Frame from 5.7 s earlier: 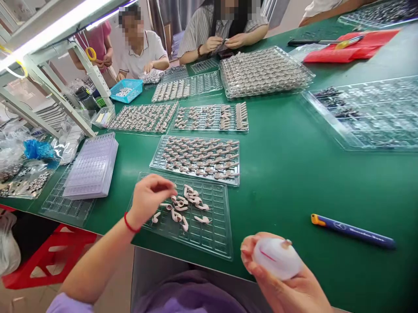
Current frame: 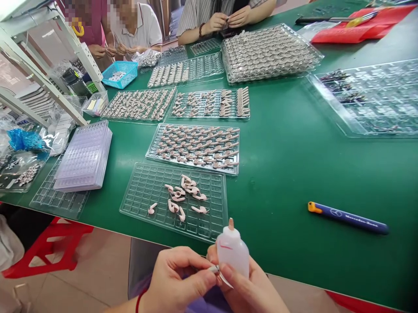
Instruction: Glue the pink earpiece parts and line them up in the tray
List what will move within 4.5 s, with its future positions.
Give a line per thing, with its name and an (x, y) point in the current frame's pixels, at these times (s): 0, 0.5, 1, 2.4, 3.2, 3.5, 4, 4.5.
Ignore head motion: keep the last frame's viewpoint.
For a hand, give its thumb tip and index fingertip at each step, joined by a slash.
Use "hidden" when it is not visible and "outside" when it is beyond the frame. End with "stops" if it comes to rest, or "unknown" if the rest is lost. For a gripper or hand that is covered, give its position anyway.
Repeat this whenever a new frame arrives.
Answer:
translucent glue bottle: hidden hidden (237, 258) (243, 255) outside outside (287, 288) (285, 271)
pink earpiece: (216, 271) (214, 270) (218, 277) (229, 276) (205, 274) (208, 279) stops
left hand: (218, 277)/(220, 277) (217, 276)/(219, 277) (221, 285)/(227, 278) (212, 277)/(235, 272) (200, 282)/(205, 274) (203, 289)/(209, 282) (203, 286)/(211, 281) (200, 280)/(211, 276)

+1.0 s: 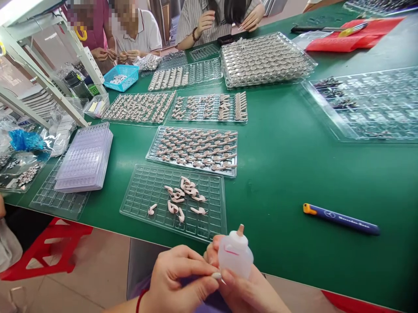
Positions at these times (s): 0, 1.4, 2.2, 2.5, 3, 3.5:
translucent glue bottle: (235, 256) (241, 254) outside outside (283, 286) (281, 270)
pink earpiece: (217, 276) (227, 274) (204, 273) (207, 278) (209, 278) (207, 276)
left hand: (219, 283)/(225, 277) (210, 275)/(232, 269) (199, 281)/(204, 274) (202, 288)/(208, 281) (202, 285)/(210, 279) (199, 279)/(209, 275)
right hand: (224, 266)/(216, 253) (231, 267)/(216, 246) (234, 307)/(245, 295) (225, 294)/(229, 279) (245, 267)/(257, 263) (243, 257)/(254, 252)

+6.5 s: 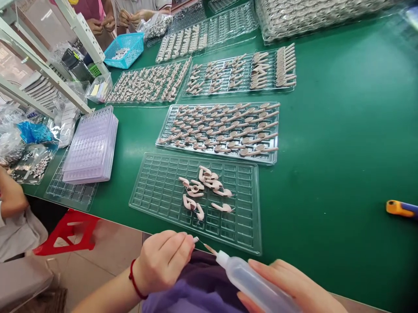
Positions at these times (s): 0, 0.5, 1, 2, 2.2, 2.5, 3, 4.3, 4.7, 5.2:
translucent glue bottle: hidden hidden (280, 276) (283, 293) (289, 298) (307, 312) (300, 303) outside outside (377, 261)
pink earpiece: (195, 240) (195, 239) (221, 276) outside outside outside outside outside (180, 192) (157, 135)
left hand: (189, 247)/(194, 240) (188, 246)/(194, 240) (218, 277)/(225, 278) outside outside outside outside outside (181, 193)/(181, 193) (162, 131)/(159, 129)

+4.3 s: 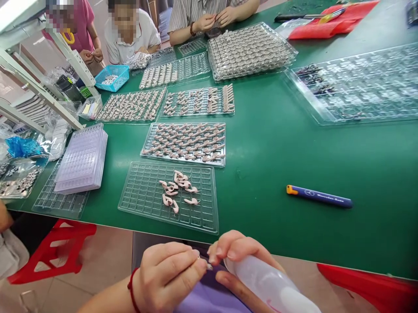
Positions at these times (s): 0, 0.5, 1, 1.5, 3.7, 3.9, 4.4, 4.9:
translucent glue bottle: (269, 284) (299, 239) (286, 228) hidden hidden hidden hidden (228, 242)
pink earpiece: (207, 264) (160, 190) (143, 149) (146, 152) hidden hidden hidden hidden
pink earpiece: (163, 184) (163, 184) (163, 184) (163, 184) (174, 229) (174, 228) (174, 228) (185, 245)
left hand: (193, 277)/(205, 266) (161, 192)/(161, 192) (147, 145)/(145, 144) (153, 154)/(151, 155) (169, 234)/(174, 229) (169, 233)/(174, 230) (169, 233)/(174, 229) (186, 250)/(191, 248)
right hand: (217, 272)/(231, 264) (244, 226)/(257, 222) (241, 220)/(252, 215) unknown

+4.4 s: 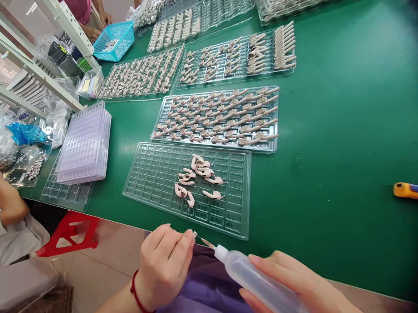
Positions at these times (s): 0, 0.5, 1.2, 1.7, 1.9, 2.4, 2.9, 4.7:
translucent glue bottle: hidden (283, 267) (264, 273) (274, 289) (278, 291) (288, 277) (365, 239) hidden
pink earpiece: (194, 235) (213, 263) (235, 300) outside outside (234, 285) (154, 121) hidden
left hand: (187, 239)/(193, 234) (214, 270)/(220, 266) outside/(248, 304) outside outside (236, 297)/(241, 282) (157, 115)/(155, 116) (197, 159)/(185, 162)

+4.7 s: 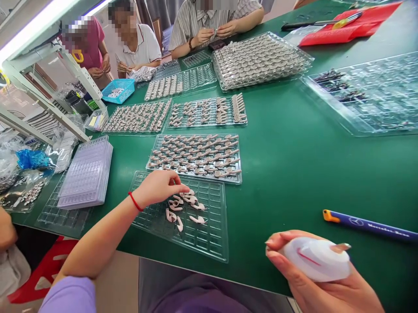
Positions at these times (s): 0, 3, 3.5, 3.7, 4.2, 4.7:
translucent glue bottle: hidden (254, 279) (241, 280) (241, 281) (239, 281) (244, 287)
pink earpiece: (188, 192) (202, 279) (221, 304) (221, 305) (220, 306) (221, 309)
left hand: (187, 189)/(178, 191) (207, 287)/(206, 282) outside/(226, 303) outside/(227, 304) outside/(226, 305) (218, 312)/(225, 309)

